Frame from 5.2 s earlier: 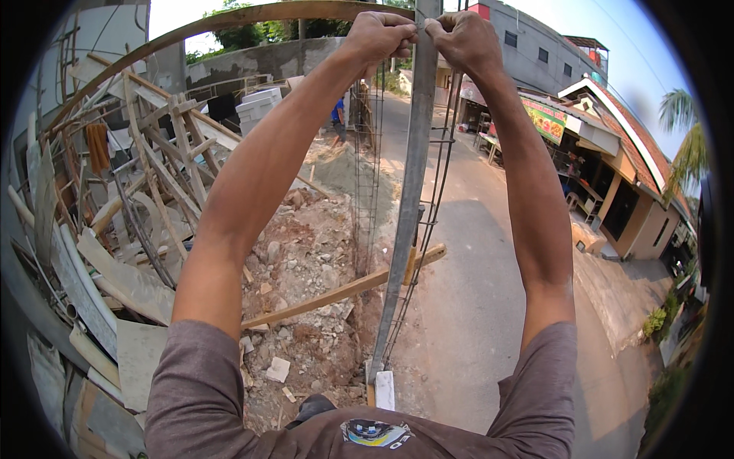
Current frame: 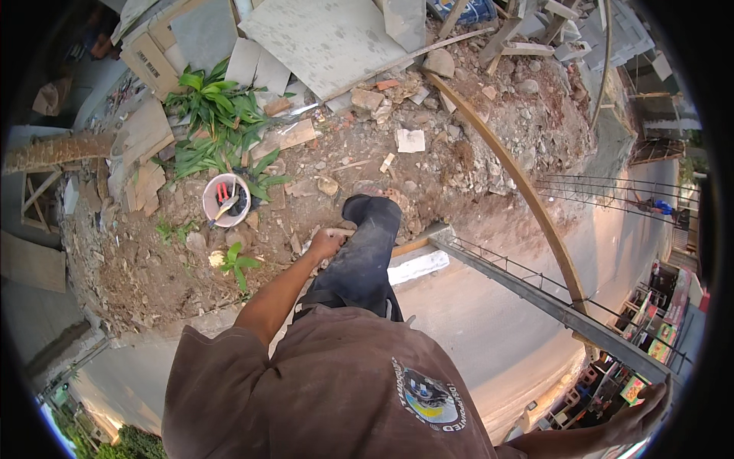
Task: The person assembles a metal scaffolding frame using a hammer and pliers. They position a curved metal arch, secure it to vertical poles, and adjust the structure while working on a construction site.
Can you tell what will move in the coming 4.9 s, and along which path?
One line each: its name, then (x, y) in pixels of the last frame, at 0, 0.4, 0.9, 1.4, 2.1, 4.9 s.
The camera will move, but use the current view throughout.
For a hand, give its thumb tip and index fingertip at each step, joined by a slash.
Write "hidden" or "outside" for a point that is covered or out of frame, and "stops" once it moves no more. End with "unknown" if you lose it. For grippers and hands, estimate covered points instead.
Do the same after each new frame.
thin white string line: hidden hidden hidden (376, 159) (398, 185) (565, 311)
left hand: (342, 236)/(344, 239) (328, 213)/(324, 211) (292, 232)/(293, 226) (270, 205)/(273, 200) (402, 163)/(400, 166) (514, 284)/(498, 274)
right hand: (662, 386)/(670, 374) (405, 288)/(402, 289) (358, 205)/(359, 203) (371, 163)/(372, 166) (398, 208)/(391, 213) unknown

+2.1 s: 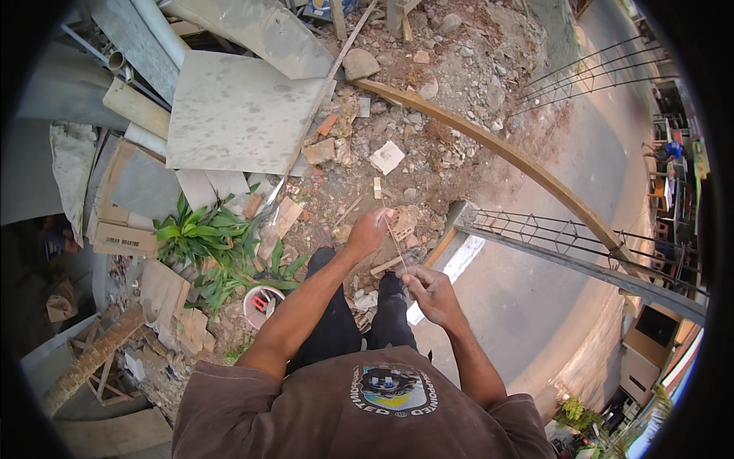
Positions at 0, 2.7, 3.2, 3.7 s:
thin white string line: (397, 243) (608, 259) (633, 241) hidden
left hand: (389, 214)/(389, 212) (548, 268)/(530, 264) (549, 259)/(534, 253) (545, 244)/(533, 238)

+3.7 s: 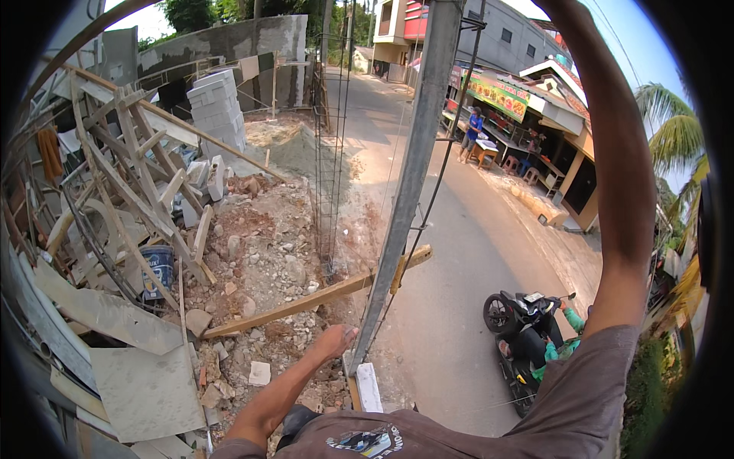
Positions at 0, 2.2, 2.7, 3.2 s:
thin white string line: (398, 184) (384, 261) (385, 263) (410, 192)
left hand: (355, 331)/(350, 335) (360, 333)/(356, 332) (364, 337)/(362, 334) (370, 336)/(367, 332)

